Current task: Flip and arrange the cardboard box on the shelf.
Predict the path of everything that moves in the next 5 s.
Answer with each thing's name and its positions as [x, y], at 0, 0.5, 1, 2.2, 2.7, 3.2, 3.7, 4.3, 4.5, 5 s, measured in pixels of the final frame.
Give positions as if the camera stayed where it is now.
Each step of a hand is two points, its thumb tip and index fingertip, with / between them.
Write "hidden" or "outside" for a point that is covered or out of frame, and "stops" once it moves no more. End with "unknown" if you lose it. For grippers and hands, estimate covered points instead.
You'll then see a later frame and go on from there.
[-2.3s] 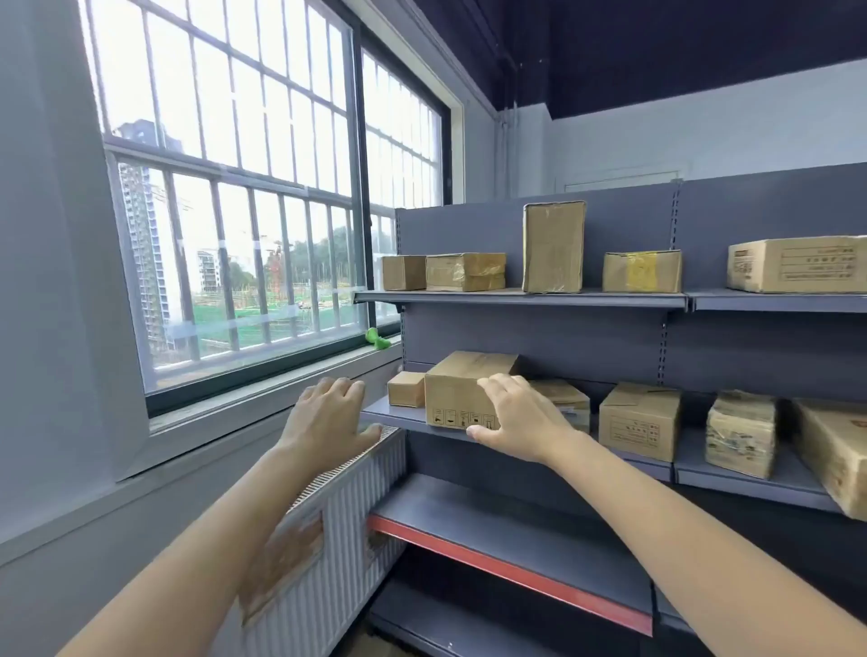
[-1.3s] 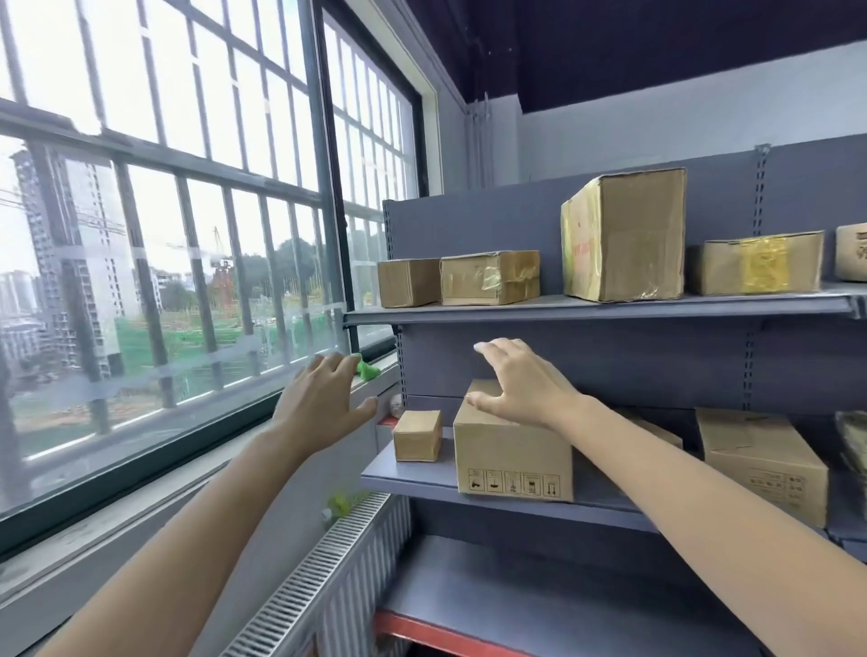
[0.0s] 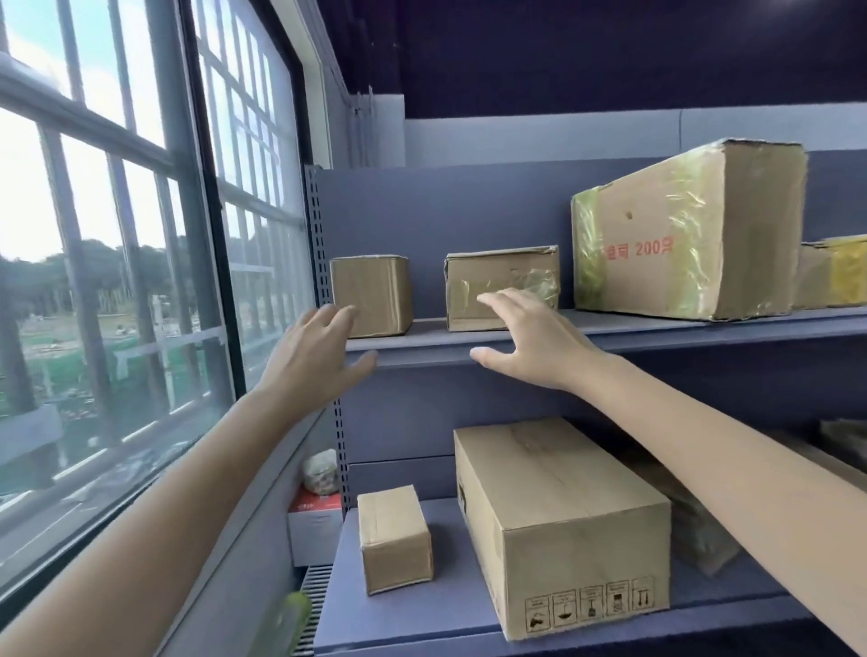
small cardboard box with white label: [371, 295] [371, 295] [368, 299] [416, 293] [407, 265] [430, 307] [433, 314] [451, 339] [469, 337] [473, 326]
left hand: [376, 350]/[353, 310] [343, 284]/[325, 243] [349, 290]/[341, 281] [389, 324]/[392, 291] [406, 322]/[363, 260] [362, 287]/[386, 258] [385, 344]/[368, 253] [367, 319]/[387, 269] [401, 340]/[388, 292] [449, 331]/[382, 256]
right hand: [469, 347]/[475, 289] [396, 286]/[404, 243] [372, 287]/[381, 249] [446, 299]/[443, 325] [461, 340]/[449, 306] [458, 402]/[487, 295] [480, 366]/[471, 281] [453, 386]/[489, 287] [483, 360]/[521, 295] [534, 312]/[560, 278]

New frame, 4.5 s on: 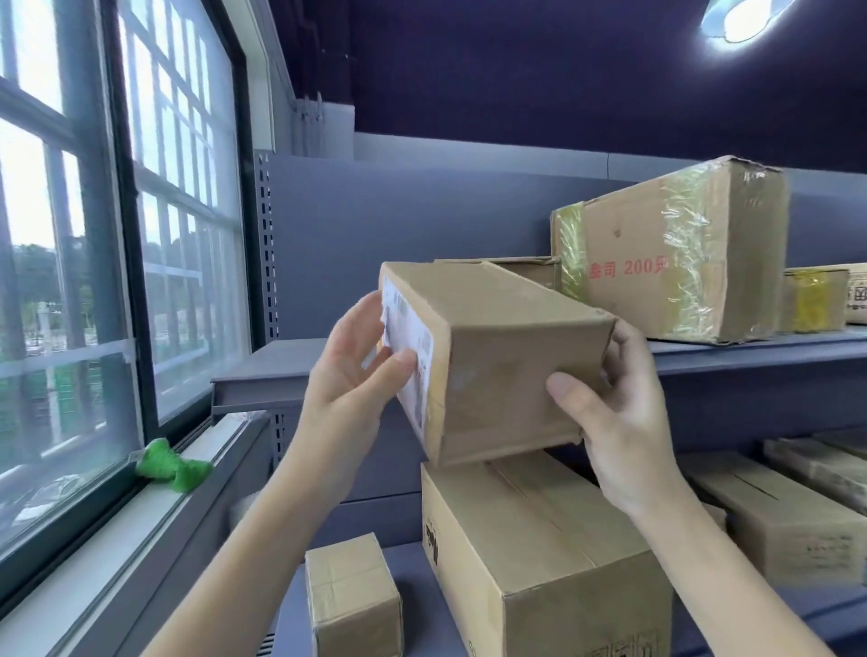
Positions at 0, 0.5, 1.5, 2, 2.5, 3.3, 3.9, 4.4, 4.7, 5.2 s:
small cardboard box with white label: [488, 359] [487, 345] [437, 278] [407, 261] [338, 298] [324, 318] [309, 317] stops
medium cardboard box with clear tape and red-cornered label: [526, 271] [526, 271] [526, 271] [526, 271] [526, 271] [526, 271] [526, 271] [577, 291] [672, 257] [735, 245]
left hand: [410, 362]/[393, 296] [480, 351]/[376, 250] [417, 266]/[293, 204] [380, 256]/[297, 171] [262, 310]/[234, 281] [271, 338]/[243, 266] [463, 283]/[461, 224] [481, 308]/[437, 282] [539, 279]/[518, 226] [621, 288]/[535, 189]
right hand: [544, 392]/[574, 306] [582, 329]/[603, 288] [501, 357]/[553, 283] [470, 345]/[479, 305] [403, 276]/[427, 253] [376, 316]/[398, 258] [549, 300]/[556, 264] [543, 318]/[552, 311] [600, 266]/[595, 262] [633, 274]/[642, 230]

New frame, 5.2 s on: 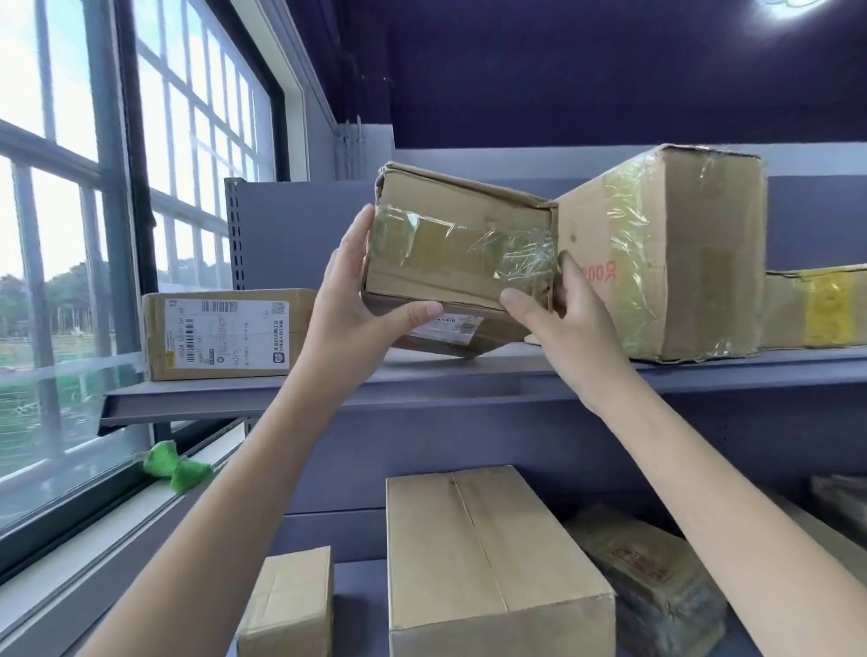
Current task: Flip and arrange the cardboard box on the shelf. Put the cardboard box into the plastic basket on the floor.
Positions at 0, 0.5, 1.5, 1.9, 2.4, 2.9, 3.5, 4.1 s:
medium cardboard box with clear tape and red-cornered label: [461, 260] [493, 245] [473, 274] [441, 258] [452, 296] [436, 297] stops
left hand: [450, 305]/[377, 204] [447, 301]/[411, 198] [424, 317]/[302, 209] [366, 279]/[313, 212] [392, 333]/[330, 242] [371, 349]/[333, 274] [370, 342]/[349, 283] [656, 318]/[633, 268]
right hand: [497, 288]/[527, 238] [516, 297]/[536, 242] [592, 272]/[577, 293] [563, 245]/[556, 246] [513, 335]/[566, 270] [487, 339]/[537, 272] [518, 340]/[548, 287] [801, 313]/[794, 289]

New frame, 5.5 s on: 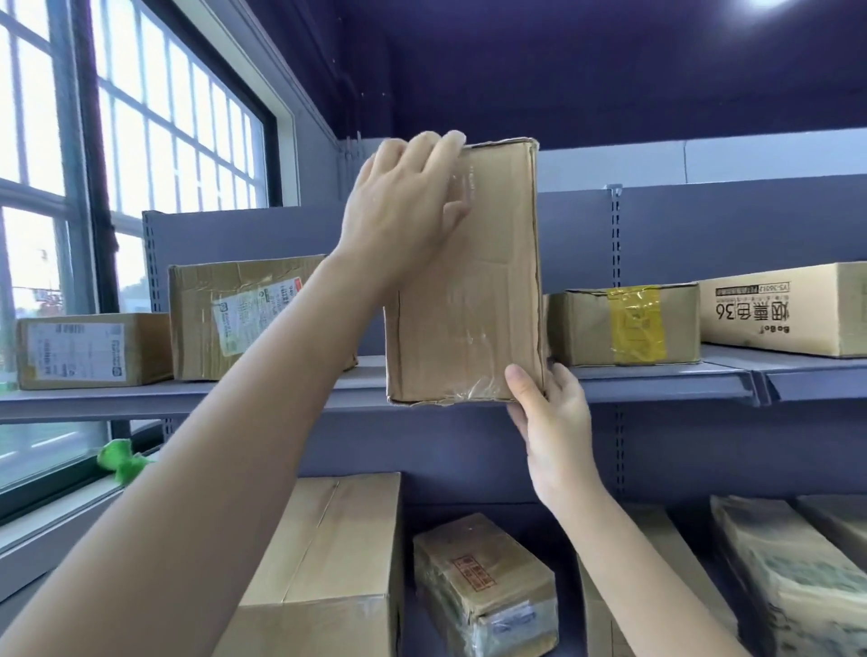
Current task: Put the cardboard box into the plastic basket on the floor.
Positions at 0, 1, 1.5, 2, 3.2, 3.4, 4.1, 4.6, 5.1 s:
large cardboard box with yellow-green tape and red print: [463, 271] [383, 283] [344, 308] [312, 431] outside outside outside outside outside
left hand: [464, 191]/[457, 124] [240, 373]/[257, 345] [270, 371]/[254, 343] [250, 430]/[251, 392] outside outside outside outside outside
right hand: [504, 366]/[527, 355] [470, 373]/[514, 322] [440, 412]/[450, 357] [407, 436]/[425, 393] outside outside outside outside outside

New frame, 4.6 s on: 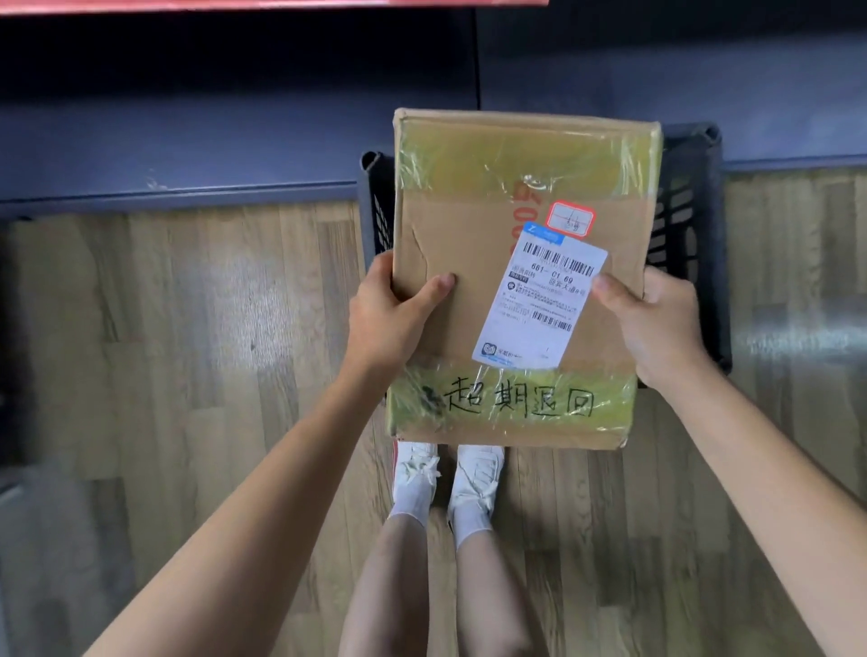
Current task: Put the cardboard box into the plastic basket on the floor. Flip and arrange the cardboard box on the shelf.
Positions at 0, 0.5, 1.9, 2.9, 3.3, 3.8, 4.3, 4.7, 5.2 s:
large cardboard box with yellow-green tape and red print: [519, 279] [483, 257] [460, 272] hidden hidden hidden hidden hidden hidden
left hand: [449, 273]/[420, 261] [418, 263]/[387, 225] [429, 331]/[431, 293] unknown
right hand: [593, 275]/[592, 271] [544, 252]/[545, 251] [497, 284]/[520, 253] unknown

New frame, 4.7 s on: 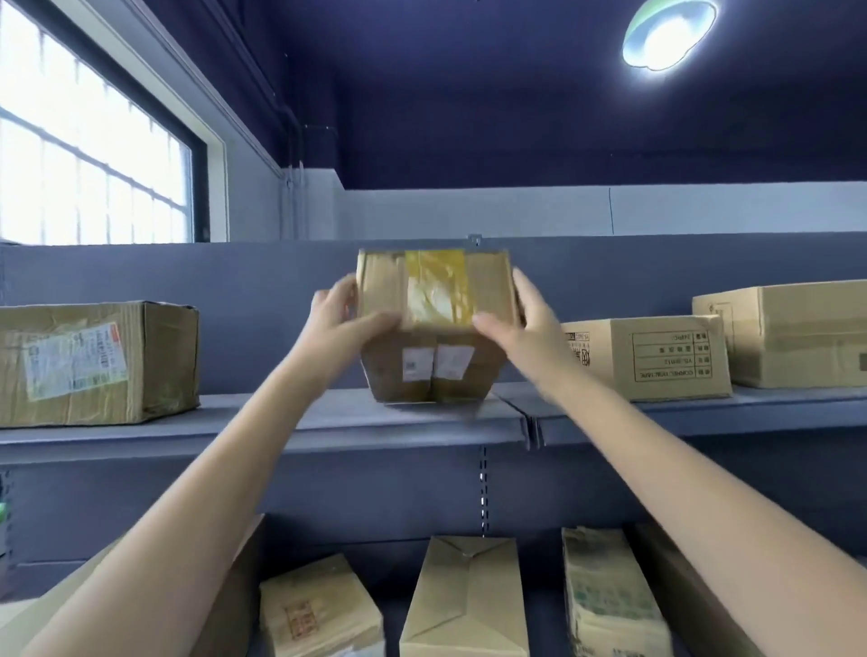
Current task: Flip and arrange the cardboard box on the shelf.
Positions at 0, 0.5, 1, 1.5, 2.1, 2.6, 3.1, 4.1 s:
cardboard box with yellow tape stripe: [435, 322] [379, 290] [422, 242] [339, 314] [344, 350] [334, 351] [328, 351] [320, 350]
left hand: [404, 316]/[381, 283] [311, 224]/[277, 179] [260, 317]/[179, 254] [244, 312]/[197, 262] [293, 354]/[246, 280] [313, 375]/[249, 306] [313, 373]/[262, 311] [362, 382]/[353, 328]
right hand: [470, 312]/[508, 263] [417, 244]/[477, 172] [519, 226]/[579, 221] [439, 347]/[435, 321] [411, 381]/[440, 324] [373, 374]/[410, 278] [365, 370]/[394, 287] [503, 396]/[523, 338]

